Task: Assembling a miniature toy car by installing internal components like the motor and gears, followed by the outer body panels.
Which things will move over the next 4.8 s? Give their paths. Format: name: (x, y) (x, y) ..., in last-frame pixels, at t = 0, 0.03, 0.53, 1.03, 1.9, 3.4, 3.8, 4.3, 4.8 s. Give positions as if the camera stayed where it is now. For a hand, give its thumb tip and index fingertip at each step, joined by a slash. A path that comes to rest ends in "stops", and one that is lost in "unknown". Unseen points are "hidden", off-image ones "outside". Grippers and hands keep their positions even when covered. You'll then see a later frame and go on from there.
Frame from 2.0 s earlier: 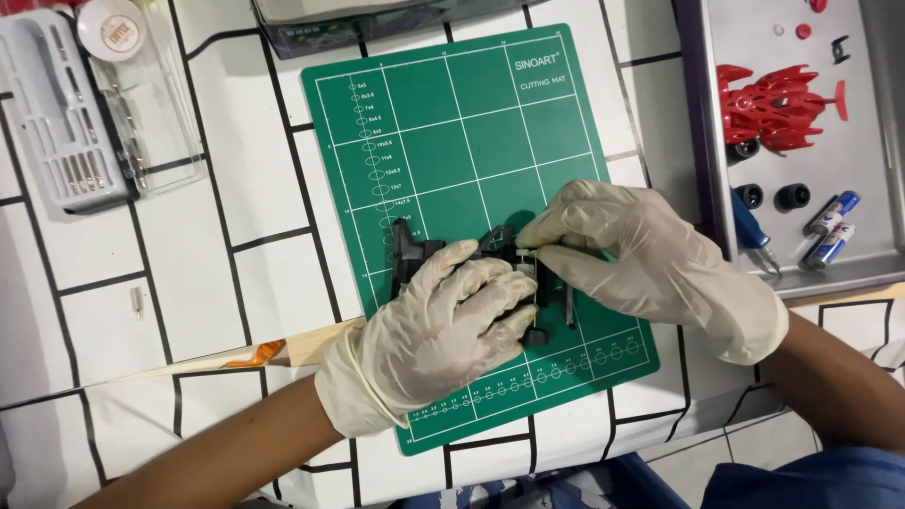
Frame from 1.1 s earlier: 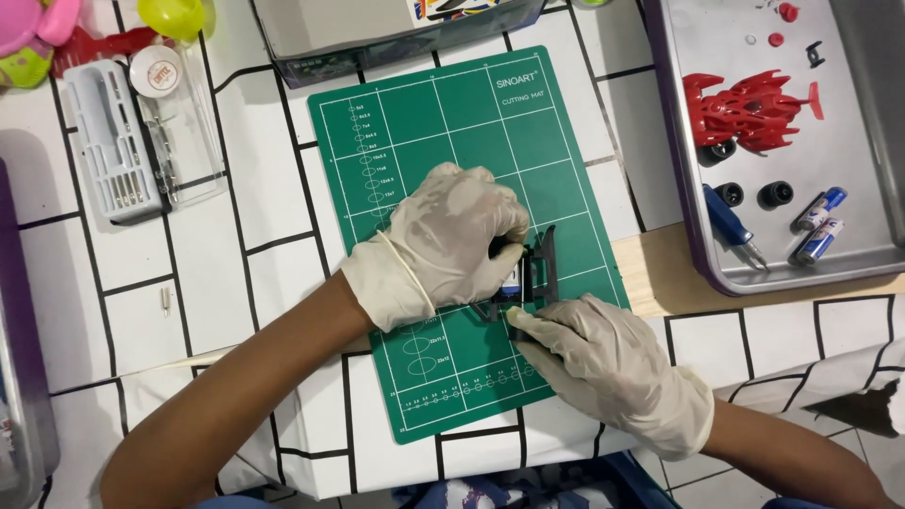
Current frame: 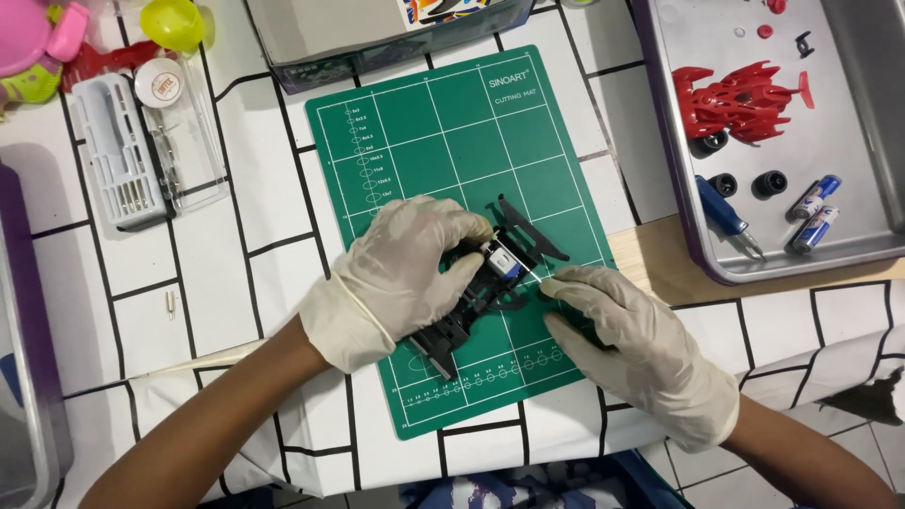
black toy car chassis: (474, 294) (474, 295) (492, 310) (496, 314) (515, 292) (517, 274) stops
red car body shell: (738, 105) (738, 105) (738, 105) (738, 105) (738, 105) (738, 105) (738, 105) (719, 180) (895, 87)
metal parts tray: (778, 134) (778, 134) (778, 134) (778, 134) (778, 134) (794, 189) (760, 184) stops
left hand: (484, 257)/(488, 234) (482, 262)/(485, 237) (488, 276)/(486, 250) (488, 282)/(490, 261) (550, 320)/(511, 208) (515, 305)/(525, 227) (520, 311)/(526, 215) (520, 309)/(513, 229) (525, 311)/(516, 225)
right hand: (554, 314)/(548, 286) (552, 314)/(549, 286) (550, 285)/(553, 268) (542, 286)/(548, 274) (642, 377)/(649, 344) (834, 346)/(817, 321) (832, 339)/(839, 272) (760, 211)/(744, 125) outside

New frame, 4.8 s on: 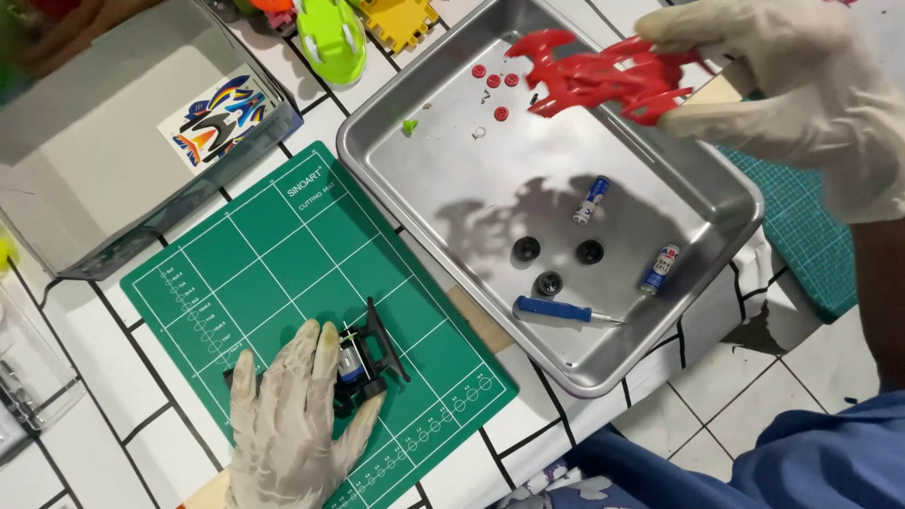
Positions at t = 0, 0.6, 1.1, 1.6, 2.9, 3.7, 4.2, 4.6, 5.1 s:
black toy car chassis: (351, 368) (346, 364) (341, 376) (353, 389) (307, 442) (317, 438) (321, 436) (338, 401) (350, 390)
red car body shell: (608, 78) (517, 181) (514, 172) stops
black toy wheel: (526, 250) (526, 250) (526, 250) (526, 250) (364, 346) (365, 350) (372, 349) (354, 334) (363, 328)
left hand: (384, 391)/(327, 328) (391, 394)/(322, 330) (386, 400)/(321, 337) (391, 421)/(321, 348) (362, 456)/(299, 411) (365, 458)/(311, 400) (371, 460)/(313, 396) (375, 435)/(306, 377) (370, 435)/(313, 372)
right hand: (653, 136)/(643, 36) (580, 192)/(543, 150) (598, 155)/(575, 109) (606, 233)/(573, 209) (357, 377)/(345, 350) (365, 383)/(342, 357) (371, 379)/(348, 358) (385, 456)/(333, 332) (393, 428)/(341, 329)

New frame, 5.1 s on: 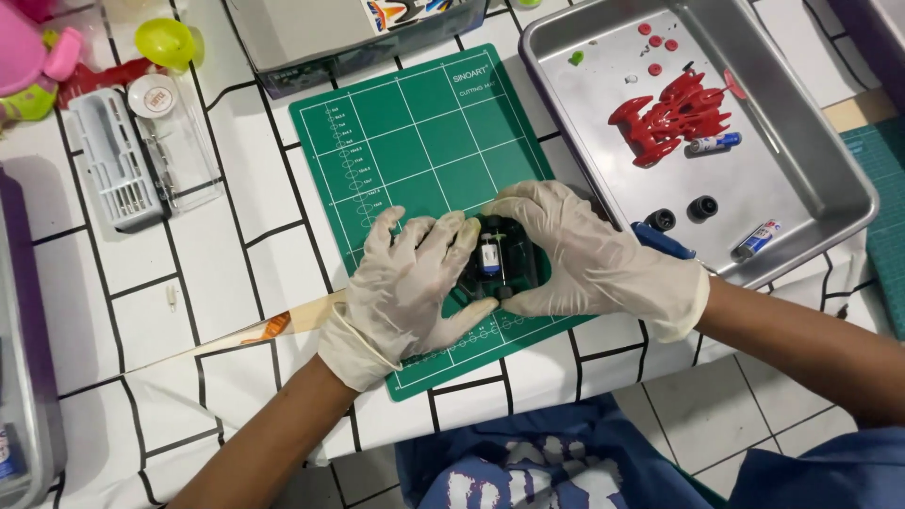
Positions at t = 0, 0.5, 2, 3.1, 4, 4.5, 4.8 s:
black toy car chassis: (485, 260) (482, 260) (488, 252) (477, 245) (443, 252) stops
black toy wheel: (491, 223) (490, 222) (509, 222) (497, 205) (490, 203) stops
black toy wheel: (660, 221) (660, 221) (660, 221) (660, 221) (558, 208) (466, 197) (407, 182)
thin metal axle: hidden hidden hidden (751, 121) (616, 182) (500, 236) (455, 196)
left hand: (495, 302)/(476, 223) (505, 317)/(469, 227) (510, 312)/(506, 237) (529, 317)/(482, 215) (677, 205)/(676, 195) (469, 201)/(483, 158) (409, 180)/(422, 159)
right hand: (503, 313)/(484, 210) (503, 304)/(484, 215) (726, 116)/(728, 67) (759, 152)/(753, 125) (769, 132)/(769, 96) (556, 243)/(519, 228) (476, 215)/(453, 200)

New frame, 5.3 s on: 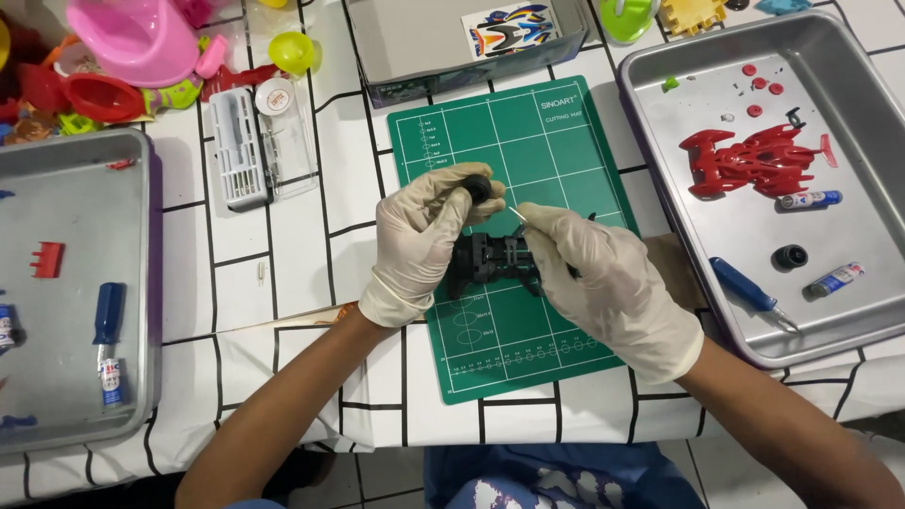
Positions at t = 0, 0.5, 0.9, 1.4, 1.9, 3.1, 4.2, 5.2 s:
black toy car chassis: (498, 260) (498, 260) (498, 260) (498, 260) (498, 260) (516, 249) (523, 236) (543, 243)
black toy wheel: (561, 222) (561, 222) (561, 222) (561, 222) (561, 222) (555, 205) (534, 185) (566, 200)
black toy wheel: (477, 188) (488, 201) (492, 207) (505, 226) (499, 254) hidden hidden (515, 284)
thin metal axle: (516, 213) (500, 214) (504, 211) (512, 209) (522, 206) (493, 314) (527, 279) hidden
left hand: (474, 183)/(490, 168) (482, 206)/(490, 200) (503, 220)/(497, 203) (508, 235)/(502, 231) (506, 262)/(491, 274) (483, 306)/(480, 234) (514, 321)/(482, 242) (519, 294)/(501, 224)
right hand: (532, 237)/(521, 221) (516, 242)/(509, 209) (520, 240)/(505, 215) (525, 231)/(507, 222) (515, 281)/(527, 227) (529, 339)/(500, 320) (541, 300)/(537, 276) (749, 275)/(738, 251)

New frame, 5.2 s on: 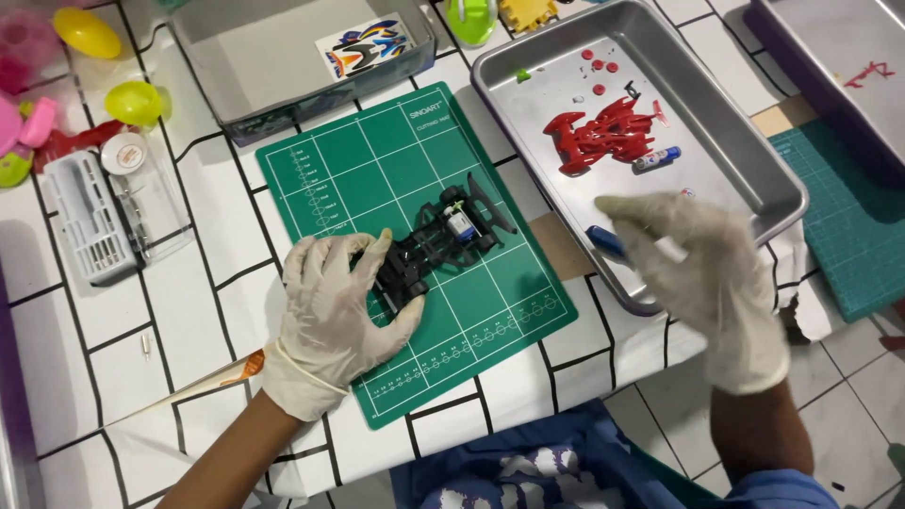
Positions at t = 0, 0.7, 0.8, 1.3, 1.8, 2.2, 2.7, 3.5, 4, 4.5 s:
black toy car chassis: (436, 243) (419, 259) (415, 262) (409, 265) (413, 263) (408, 267) (398, 273) (406, 277) (410, 279) (392, 268)
black toy wheel: (452, 197) (463, 211) (465, 213) hidden hidden hidden hidden hidden hidden hidden
black toy wheel: (417, 288) (405, 295) (407, 296) (406, 304) (412, 305) (407, 306) (404, 305) (408, 310) (415, 315) (416, 302)
black toy wheel: hidden (614, 163) (551, 178) (405, 225) (409, 233) (411, 231) (405, 231) (409, 236) (410, 242) (400, 232)
left hand: (424, 298)/(390, 234) (412, 298)/(381, 232) (411, 301)/(379, 228) (412, 294)/(387, 246) (420, 300)/(396, 250) (413, 293)/(386, 241) (420, 296)/(368, 234) (420, 302)/(383, 231) (426, 314)/(379, 230) (427, 321)/(377, 217)
right hand: (612, 233)/(599, 213) (613, 180)/(600, 146) (554, 192)/(531, 167) (416, 236)/(397, 213) (416, 242)/(402, 221) (419, 244)/(407, 218) (418, 245)/(405, 215) (426, 246)/(410, 224) (423, 247)/(406, 227) (426, 319)/(389, 215)

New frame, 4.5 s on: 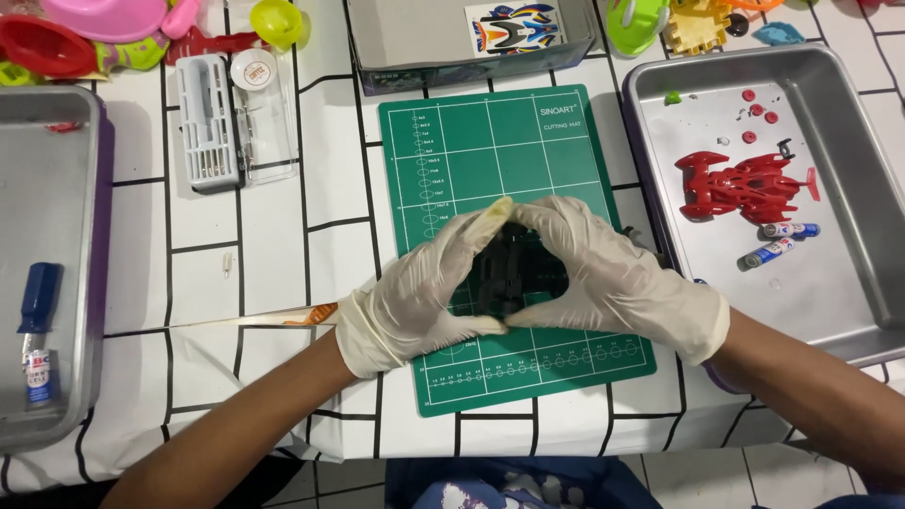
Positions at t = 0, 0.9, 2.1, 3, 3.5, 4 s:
black toy car chassis: (520, 271) (518, 275) (543, 258) (571, 282) (567, 272) (552, 259)
red car body shell: (741, 187) (741, 187) (741, 187) outside (733, 213) (721, 218)
black toy wheel: hidden hidden (587, 224) (625, 241) (621, 229) (599, 217)
black toy wheel: (509, 307) (508, 308) (507, 293) (527, 320) (532, 314) (518, 296)
black toy wheel: (515, 230) (508, 236) (498, 231) (528, 253) (527, 243) (512, 227)
left hand: (511, 327)/(501, 210) (506, 329)/(502, 218) (505, 333)/(500, 205) (515, 308)/(512, 279) (526, 307)/(521, 252) (516, 301)/(510, 216)
right hand: (513, 326)/(509, 211) (516, 324)/(503, 226) (689, 250)/(690, 159) outside (804, 221)/(796, 200) (776, 143)/(765, 126)

